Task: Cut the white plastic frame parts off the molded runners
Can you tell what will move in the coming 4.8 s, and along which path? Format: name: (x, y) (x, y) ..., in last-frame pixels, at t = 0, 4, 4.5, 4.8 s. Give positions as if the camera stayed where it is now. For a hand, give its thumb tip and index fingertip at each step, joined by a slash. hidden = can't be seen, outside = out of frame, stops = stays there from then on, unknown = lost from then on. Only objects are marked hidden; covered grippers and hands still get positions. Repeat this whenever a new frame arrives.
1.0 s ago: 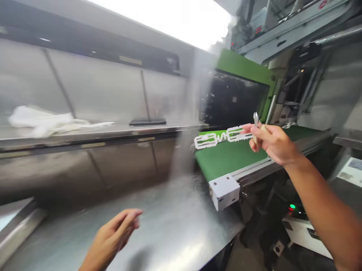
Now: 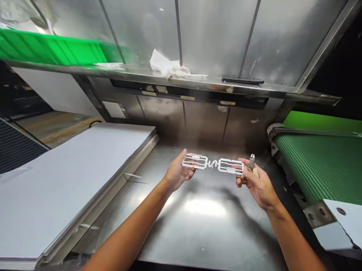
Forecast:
white plastic frame molding with runner: (213, 163) (204, 176) (206, 172) (205, 169)
side cutters with cream handles: (253, 166) (244, 180) (239, 182) (236, 184)
left hand: (187, 150)/(195, 159) (172, 156)/(188, 161) (175, 156)/(193, 163) (167, 153)/(191, 159)
right hand: (242, 168)/(239, 160) (230, 186)/(236, 178) unknown

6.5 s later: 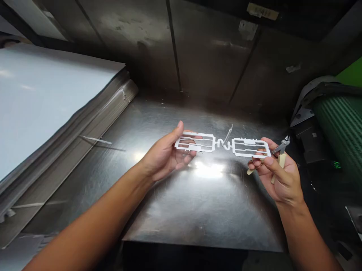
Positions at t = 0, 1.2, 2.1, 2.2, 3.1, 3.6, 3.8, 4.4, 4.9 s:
white plastic frame molding with runner: (223, 145) (223, 144) (227, 146) (230, 146) (238, 155) (240, 157) (240, 157) (239, 157) (214, 174)
side cutters with cream handles: (280, 153) (271, 151) (278, 157) (281, 157) (234, 169) (235, 168) (235, 169) (234, 168) (212, 189)
left hand: (185, 116)/(197, 138) (175, 114)/(200, 142) (196, 151)/(205, 137) (202, 154)/(207, 140) (217, 161)/(215, 154) (221, 164)/(216, 156) (222, 164)/(216, 156) (222, 165)/(216, 157) (221, 164)/(220, 160)
right hand: (262, 155)/(264, 140) (251, 156)/(257, 137) (259, 151)/(272, 135) (261, 150)/(274, 135) (232, 170)/(227, 176) (232, 170)/(231, 180) (232, 171)/(231, 180) (232, 170)/(236, 184) (208, 195)/(215, 196)

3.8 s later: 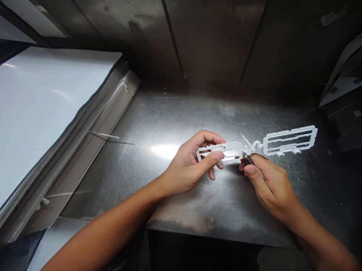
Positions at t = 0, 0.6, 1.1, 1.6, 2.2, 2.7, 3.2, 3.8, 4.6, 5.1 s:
white plastic frame molding with runner: (255, 147) (253, 147) (223, 167) (214, 167) (224, 148) (233, 150) (234, 137) (237, 142) (238, 144) (237, 145)
side cutters with cream handles: (248, 160) (247, 160) (222, 182) (223, 183) (278, 151) (286, 154) (257, 155) stops
single white plastic frame: hidden hidden hidden hidden (190, 204) (186, 192) (194, 195) (197, 196) stops
left hand: (231, 156)/(224, 146) (231, 157)/(224, 148) (230, 155)/(230, 151) (229, 152)/(219, 156) (238, 168)/(227, 165) (227, 150)/(219, 150) (226, 142)/(211, 146) (226, 146)/(214, 151) (231, 149)/(217, 152) (228, 149)/(215, 152)
right hand: (244, 163)/(244, 173) (244, 162)/(250, 177) (217, 190)/(226, 190) (217, 192)/(226, 190) (255, 150)/(251, 156) (262, 151)/(259, 149) (259, 159)/(261, 135) (257, 158)/(257, 137) (256, 157)/(263, 131) (255, 157)/(267, 129)

